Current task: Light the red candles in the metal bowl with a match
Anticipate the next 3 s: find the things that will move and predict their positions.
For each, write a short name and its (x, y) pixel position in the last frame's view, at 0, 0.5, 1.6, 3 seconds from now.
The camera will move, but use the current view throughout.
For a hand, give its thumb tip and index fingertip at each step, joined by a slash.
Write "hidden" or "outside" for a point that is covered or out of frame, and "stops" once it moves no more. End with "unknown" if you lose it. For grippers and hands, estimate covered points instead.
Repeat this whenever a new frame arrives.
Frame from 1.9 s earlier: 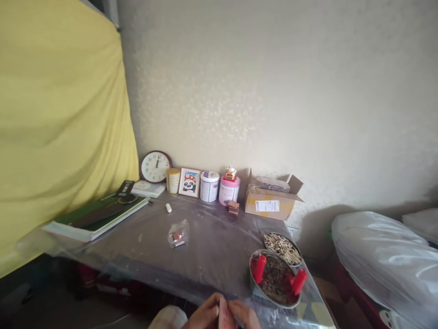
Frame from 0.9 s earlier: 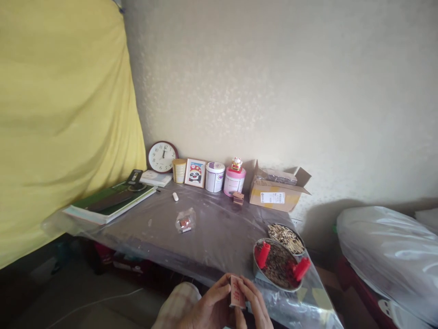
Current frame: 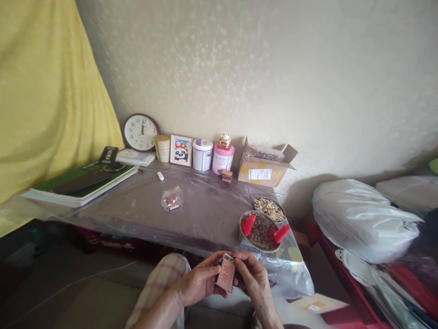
small reddish matchbox: (226, 273) (223, 280) (223, 286) (223, 281)
left hand: (222, 265)/(231, 257) (222, 267)/(232, 267) (224, 270)/(231, 284) (219, 270)/(233, 261)
right hand: (236, 259)/(233, 261) (234, 270)/(231, 275) (235, 279)/(230, 284) (234, 272)/(233, 275)

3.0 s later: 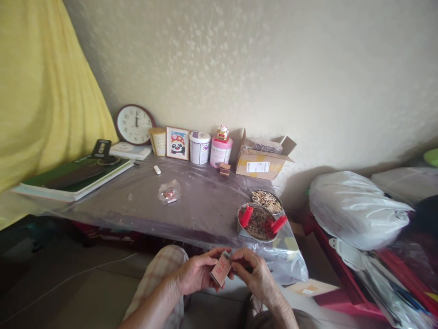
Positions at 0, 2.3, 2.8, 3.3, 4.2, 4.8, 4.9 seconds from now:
small reddish matchbox: (221, 270) (222, 253) (220, 259) (226, 258) (236, 254) (229, 252) (225, 249)
wooden matchstick: hidden hidden hidden hidden (250, 253) (272, 238) (275, 237)
left hand: (217, 259)/(231, 251) (217, 245)/(224, 244) (219, 267)/(225, 249) (216, 257)/(224, 250) (234, 252)/(236, 248) (226, 251)/(226, 247) (218, 249)/(220, 246)

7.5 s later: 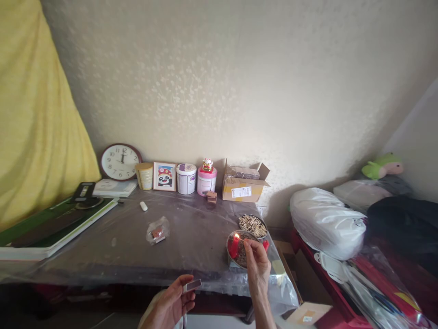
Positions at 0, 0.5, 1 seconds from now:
wooden matchstick: (240, 239) (243, 240) (268, 235)
right hand: (246, 243)/(244, 243) (248, 245)/(248, 247) (274, 241)/(273, 241)

